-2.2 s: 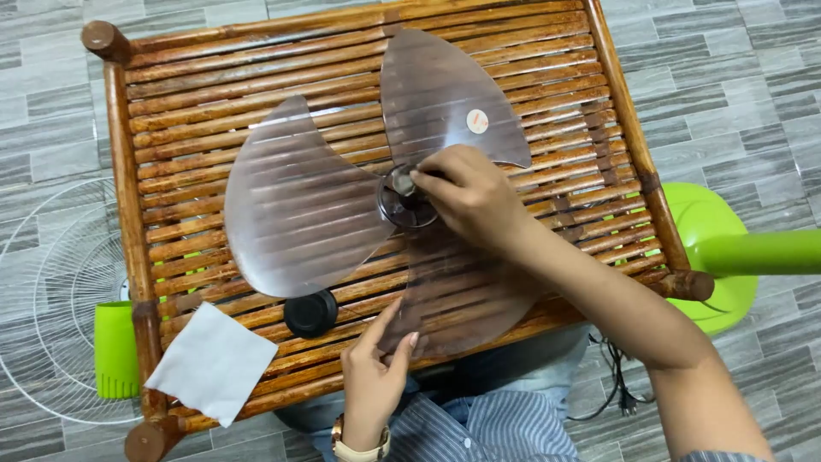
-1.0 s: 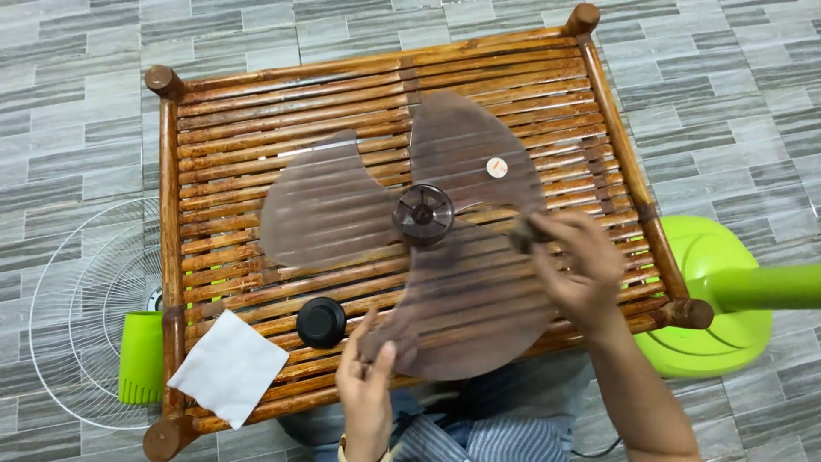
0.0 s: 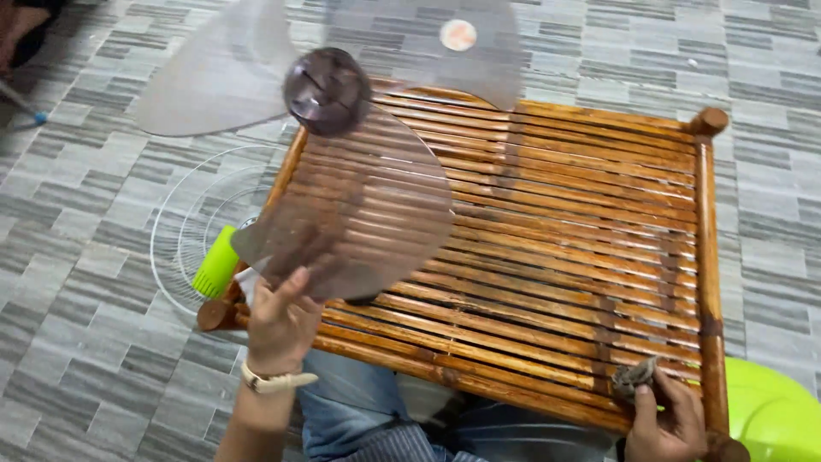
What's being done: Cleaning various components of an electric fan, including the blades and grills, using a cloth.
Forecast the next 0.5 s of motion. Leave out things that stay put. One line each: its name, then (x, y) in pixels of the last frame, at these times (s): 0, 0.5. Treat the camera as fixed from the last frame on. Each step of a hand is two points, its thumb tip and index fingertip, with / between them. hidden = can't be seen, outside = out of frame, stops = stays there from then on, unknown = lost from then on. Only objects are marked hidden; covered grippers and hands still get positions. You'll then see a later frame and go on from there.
translucent three-blade fan propeller: (327, 91) outside
left hand: (305, 278)/(309, 227) (76, 270)/(55, 249)
right hand: (642, 390)/(656, 375) (639, 374)/(650, 359)

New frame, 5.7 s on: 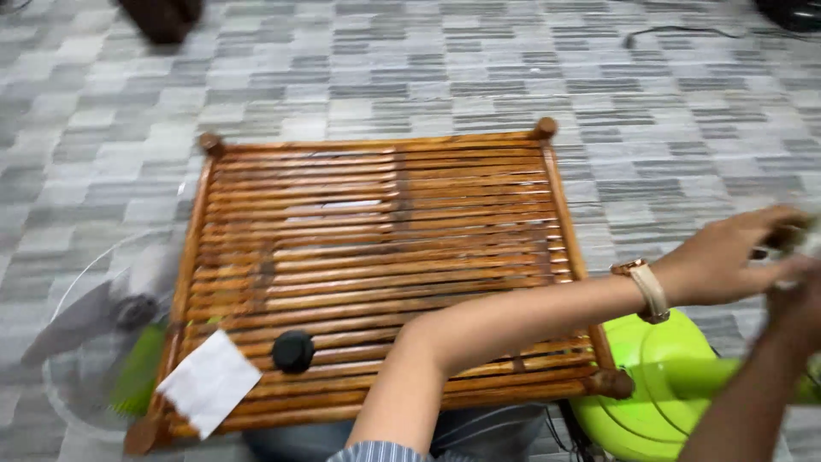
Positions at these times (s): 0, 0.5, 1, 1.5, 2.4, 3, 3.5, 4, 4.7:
left hand: (803, 267)/(807, 219) (807, 255)/(795, 242) (799, 256)/(788, 242) (790, 241)/(819, 211) (817, 234)/outside (817, 232)/outside outside outside (810, 219)/(819, 200)
right hand: (777, 270)/(797, 260) outside outside outside outside outside outside unknown

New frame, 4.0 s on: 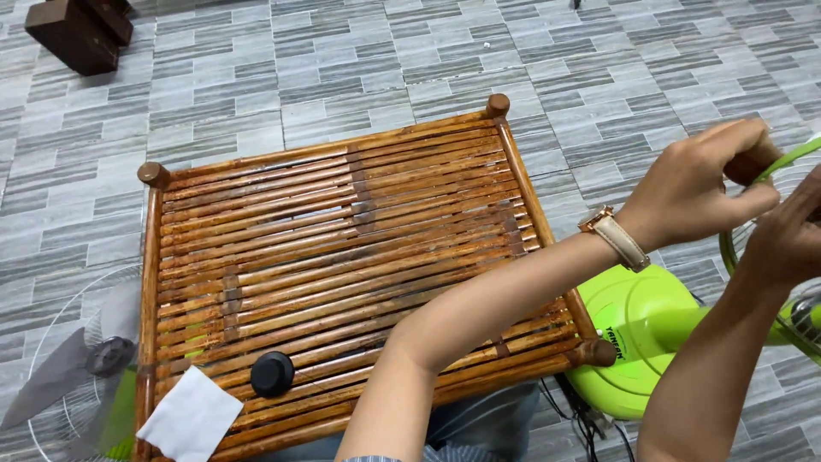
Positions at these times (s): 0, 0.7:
left hand: (764, 190)/(767, 174) (727, 177)/(732, 157)

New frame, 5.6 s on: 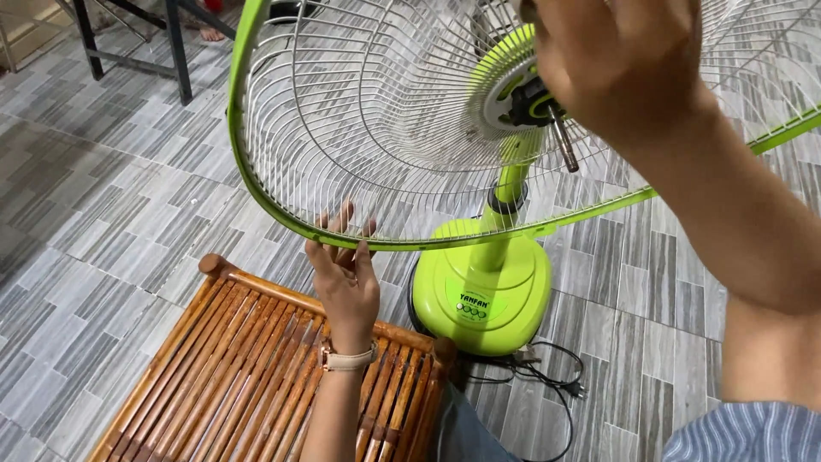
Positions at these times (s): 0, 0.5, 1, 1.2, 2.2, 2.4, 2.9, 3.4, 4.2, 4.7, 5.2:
dirty gray crumpled cloth: hidden (470, 51) (419, 134) (425, 156) (419, 317) (335, 378) (268, 443) (286, 454) outside outside outside
left hand: (366, 242)/(327, 214) (363, 245)/(319, 220) (355, 233)/(330, 212) (353, 236)/(327, 214) (331, 338)/(318, 316) (312, 396)/(299, 378) outside outside/(261, 452) outside outside outside

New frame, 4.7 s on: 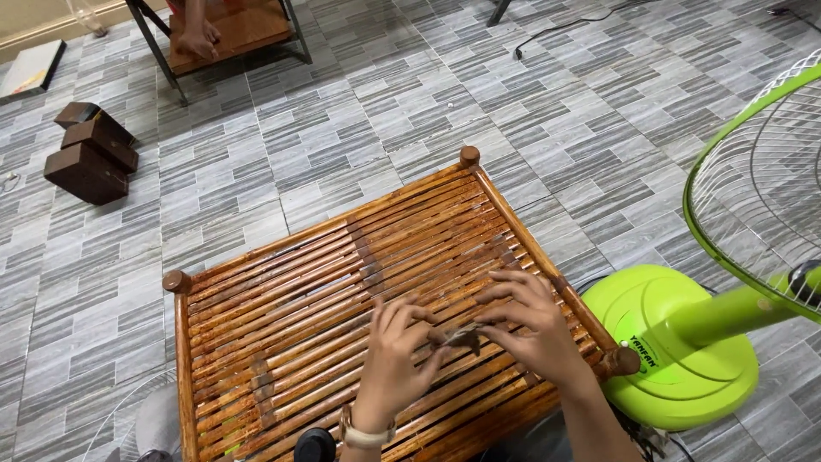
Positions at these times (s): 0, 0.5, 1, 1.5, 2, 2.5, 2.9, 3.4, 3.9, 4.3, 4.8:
dirty gray crumpled cloth: (462, 338) (461, 343) (471, 352) (469, 350) (470, 350) (473, 349) (482, 368) (487, 374) (474, 354) (452, 344) (454, 326)
left hand: (452, 353)/(440, 349) (432, 353)/(425, 364) (448, 372)/(444, 376) (441, 362)/(432, 373) (461, 370)/(451, 382) (472, 375)/(458, 383) (479, 399)/(464, 393) (477, 393)/(476, 385) (465, 376)/(460, 384) (458, 365)/(451, 371) (435, 346)/(417, 331)
right hand: (476, 335)/(479, 326) (505, 335)/(515, 341) (514, 352)/(520, 358) (506, 348)/(517, 349) (471, 367)/(479, 366) (470, 373)/(481, 370) (498, 385)/(510, 382) (491, 377)/(503, 376) (490, 366)/(494, 349) (459, 382)/(479, 361) (488, 327)/(485, 328)

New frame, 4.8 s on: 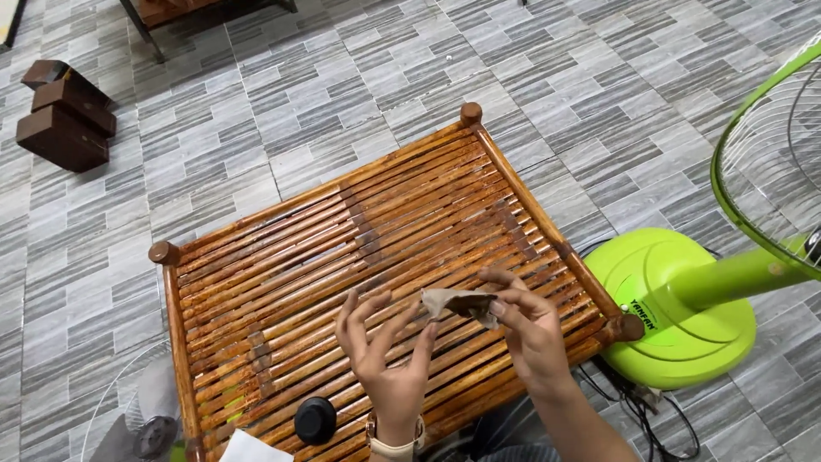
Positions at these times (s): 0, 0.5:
left hand: (438, 326)/(419, 311) (427, 333)/(422, 339)

